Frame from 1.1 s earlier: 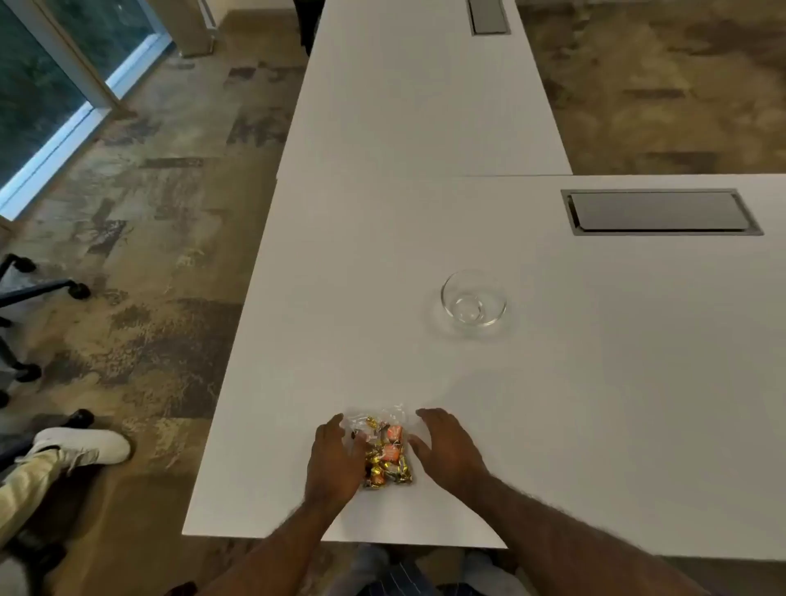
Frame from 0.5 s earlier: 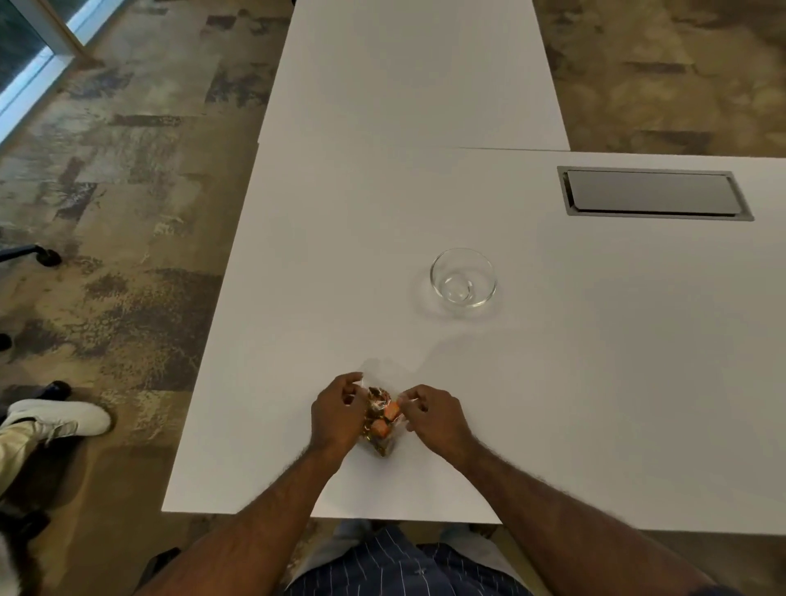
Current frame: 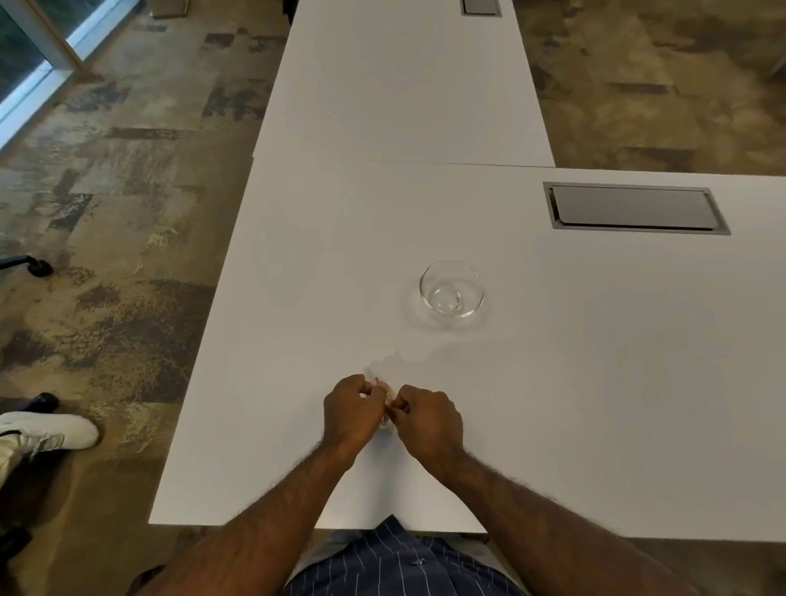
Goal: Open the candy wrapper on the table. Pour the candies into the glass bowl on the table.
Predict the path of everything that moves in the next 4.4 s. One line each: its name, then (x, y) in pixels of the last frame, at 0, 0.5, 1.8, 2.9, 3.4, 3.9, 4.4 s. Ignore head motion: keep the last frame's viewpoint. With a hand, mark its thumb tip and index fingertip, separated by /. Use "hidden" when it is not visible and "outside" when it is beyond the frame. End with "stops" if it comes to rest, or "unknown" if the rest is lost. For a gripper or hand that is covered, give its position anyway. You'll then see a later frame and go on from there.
clear plastic candy bag: (382, 401) (378, 405) (415, 371) (503, 281) (478, 294) (468, 286) (480, 268)
bunch of gold and orange wrapped candies: (384, 406) (379, 410) (411, 372) (502, 295) (480, 298) (453, 294) (451, 297)
left hand: (378, 385)/(380, 402) (370, 399)/(368, 410) (394, 363)/(390, 371) (435, 310)/(430, 303) (434, 309)/(431, 302) (436, 308)/(432, 301) (433, 311)/(433, 295)
right hand: (393, 401)/(399, 411) (379, 402)/(385, 404) (429, 377)/(420, 376) (516, 300)/(502, 290) (499, 296)/(491, 290) (483, 281)/(479, 284) (496, 255)/(500, 256)

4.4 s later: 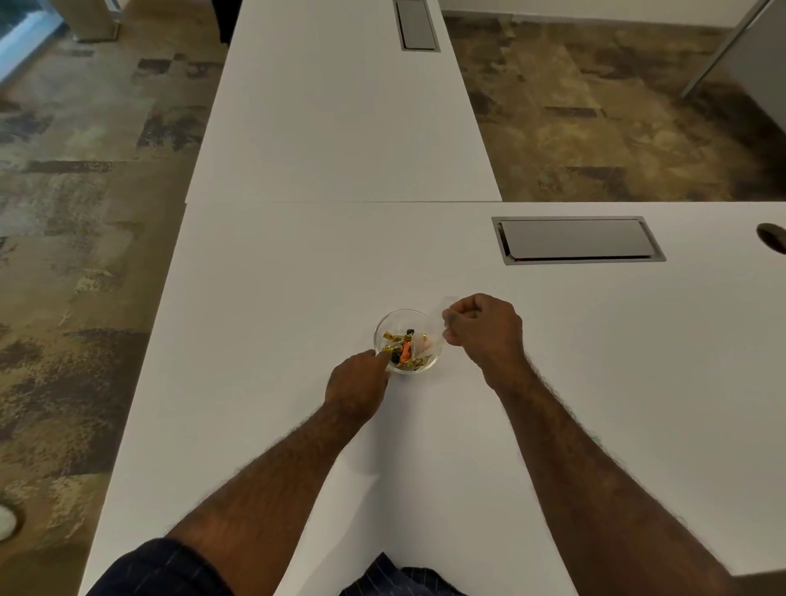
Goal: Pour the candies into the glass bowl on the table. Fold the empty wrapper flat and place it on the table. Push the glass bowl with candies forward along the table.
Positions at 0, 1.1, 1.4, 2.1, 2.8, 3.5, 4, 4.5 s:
clear plastic candy bag: (432, 329) (357, 480) (356, 472) (360, 490) (370, 494) (370, 494) hidden hidden
bunch of gold and orange wrapped candies: (407, 350) (407, 350) (407, 350) (407, 350) (407, 350) (425, 349) (567, 313) (650, 315)
small glass bowl: (408, 340) (408, 340) (408, 340) (408, 340) (408, 340) (425, 340) (566, 304) (654, 307)
left hand: (389, 370)/(388, 350) (331, 493)/(326, 461) (355, 507)/(336, 457) (357, 519)/(343, 461) (354, 353)/(354, 342) (398, 329)/(402, 318) (540, 287)/(546, 279) (630, 288)/(625, 286)
right hand: (447, 314)/(452, 316) (370, 524)/(391, 510) (373, 500)/(378, 453) (365, 515)/(379, 456) (457, 359)/(458, 348) (452, 334)/(444, 326) (614, 298)/(590, 291) (716, 307)/(678, 301)

